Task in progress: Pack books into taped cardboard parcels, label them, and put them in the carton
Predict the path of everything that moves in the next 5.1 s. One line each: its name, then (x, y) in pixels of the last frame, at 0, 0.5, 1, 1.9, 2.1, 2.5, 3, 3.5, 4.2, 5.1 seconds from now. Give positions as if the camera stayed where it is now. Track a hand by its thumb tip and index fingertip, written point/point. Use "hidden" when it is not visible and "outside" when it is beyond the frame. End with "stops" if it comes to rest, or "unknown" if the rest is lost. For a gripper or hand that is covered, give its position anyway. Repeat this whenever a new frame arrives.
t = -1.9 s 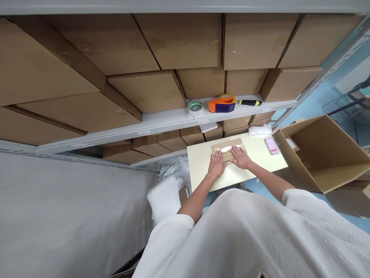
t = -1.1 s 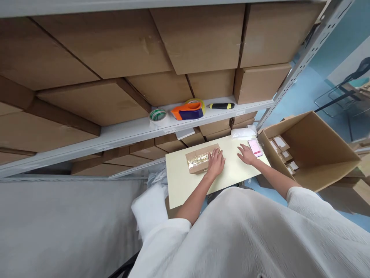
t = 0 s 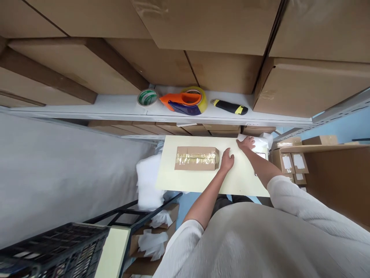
white strip of label backing paper: (256, 142) (258, 142) (260, 144) (263, 146) (262, 146) (263, 144) (263, 143) (263, 143) (262, 143) (270, 140)
left hand: (232, 155)/(230, 148) (232, 155)/(233, 149) (256, 151)/(257, 146) (269, 154)/(269, 149) (267, 151)/(266, 147) (263, 150)/(262, 145) (268, 148)/(265, 145) (267, 150)/(264, 146) (264, 150)/(263, 147) (256, 149)/(256, 144)
right hand: (236, 138)/(245, 138) (241, 139)/(243, 139) (268, 145)/(268, 145) (278, 154)/(277, 152) (274, 154)/(274, 152) (270, 150)/(275, 147) (270, 148)/(269, 149) (268, 149)/(268, 148) (268, 149)/(268, 148) (276, 151)/(276, 148)

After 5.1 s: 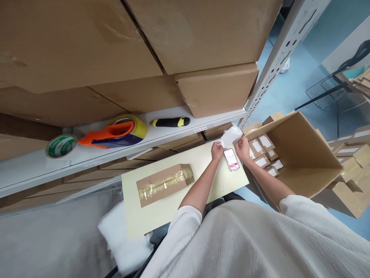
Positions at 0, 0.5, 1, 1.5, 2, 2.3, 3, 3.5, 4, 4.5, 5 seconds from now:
white strip of label backing paper: (232, 134) (232, 136) (235, 134) (229, 139) (222, 142) stops
white adhesive label: (228, 138) (225, 143) (220, 144) (202, 149) (200, 155) (184, 166) (161, 188) (163, 186) stops
left hand: (222, 147)/(220, 143) (223, 147)/(221, 144) (208, 152)/(206, 149) (202, 153)/(199, 150) (196, 159)/(190, 154) (179, 172)/(169, 165) (146, 192)/(142, 189) (150, 191)/(146, 187) (154, 191)/(149, 188) (156, 193)/(156, 190) (159, 198)/(162, 184)
right hand: (237, 143)/(237, 140) (232, 142)/(228, 141) (236, 145)/(234, 143) (233, 146)/(232, 144) (218, 158)/(215, 152) (198, 167)/(197, 164) (169, 185)/(171, 181) (173, 180)/(173, 174) (175, 179)/(175, 176) (177, 178)/(177, 177) (165, 199)/(168, 179)

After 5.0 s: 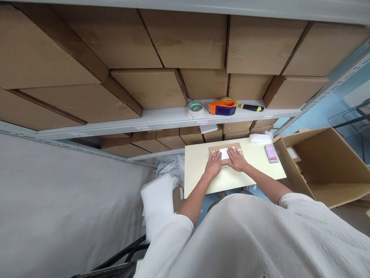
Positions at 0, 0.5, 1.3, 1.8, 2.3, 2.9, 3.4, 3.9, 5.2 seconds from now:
small taped cardboard parcel: (225, 154) (227, 155) (241, 163) (287, 159) (333, 165) (340, 160) (322, 163) (313, 171) (295, 170)
white adhesive label: (225, 154) (227, 154) (242, 162) (287, 160) (330, 166) (338, 162) (321, 165) (313, 173) (296, 172)
left hand: (221, 161)/(222, 153) (224, 165)/(219, 150) (233, 173)/(242, 155) (278, 168)/(292, 152) (317, 167)/(330, 153) (323, 155)/(328, 148) (312, 165)/(310, 161) unknown
right hand: (225, 163)/(226, 150) (230, 162)/(236, 149) (248, 177)/(248, 153) (292, 177)/(301, 156) (328, 181)/(351, 169) (336, 172)/(355, 166) (317, 167)/(329, 170) (307, 171)/(318, 178) (295, 177)/(303, 172)

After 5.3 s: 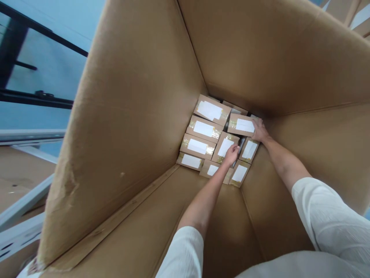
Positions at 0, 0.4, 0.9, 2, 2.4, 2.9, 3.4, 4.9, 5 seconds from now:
left hand: (238, 147)/(239, 146) (238, 149)/(238, 147) (234, 151)/(234, 149) (234, 153)/(235, 150) (232, 154)/(232, 151) (227, 169)/(227, 162) (224, 215)/(223, 202) outside outside
right hand: (247, 140)/(253, 119) (244, 140)/(252, 120) (245, 137)/(255, 120) (243, 135)/(250, 120) (244, 140)/(247, 132) (249, 163)/(248, 157) (250, 208)/(243, 200) outside outside

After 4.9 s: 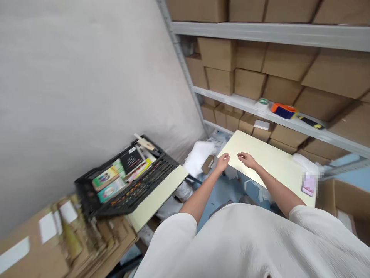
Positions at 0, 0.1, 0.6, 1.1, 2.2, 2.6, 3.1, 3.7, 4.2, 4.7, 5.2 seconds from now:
small yellow and green book: (106, 178) (106, 178) (106, 178) (106, 178) (104, 180) (103, 181) (91, 179) (139, 145) (213, 144) (238, 148) (241, 146)
left hand: (230, 158)/(231, 155) (220, 157)/(221, 155) (184, 166)/(183, 163) (141, 185)/(140, 181) (102, 190)/(107, 181) (101, 191)/(108, 188) (79, 187)/(85, 183) (125, 154)/(134, 150) (208, 146)/(210, 147) (234, 148)/(235, 150) (235, 148)/(236, 150)
right hand: (239, 157)/(236, 156) (229, 155)/(227, 155) (189, 159)/(187, 161) (149, 178)/(146, 180) (115, 180)/(112, 181) (117, 180)/(115, 181) (100, 180)/(92, 169) (142, 147)/(144, 146) (216, 145)/(217, 146) (242, 149)/(241, 151) (243, 150)/(241, 151)

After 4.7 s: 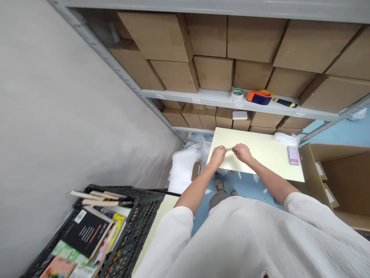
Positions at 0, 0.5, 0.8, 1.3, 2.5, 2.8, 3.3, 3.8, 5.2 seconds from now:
small yellow and green book: (229, 149) (228, 142) (228, 145) (228, 146) (227, 145) (227, 144) (220, 143) (220, 142) (216, 132)
left hand: (226, 151)/(227, 153) (224, 149)/(225, 150) (222, 153)/(226, 152) (225, 160)/(228, 153) (226, 157)/(228, 151) (228, 155)/(227, 149) (220, 148)/(217, 143) (218, 159)/(221, 152) (216, 152)/(219, 142)
right hand: (233, 149)/(232, 151) (232, 147)/(231, 149) (235, 153)/(233, 151) (230, 153)/(232, 150) (231, 153)/(233, 150) (232, 148)/(232, 149) (225, 149)/(224, 149) (226, 161)/(223, 153) (222, 153)/(220, 144)

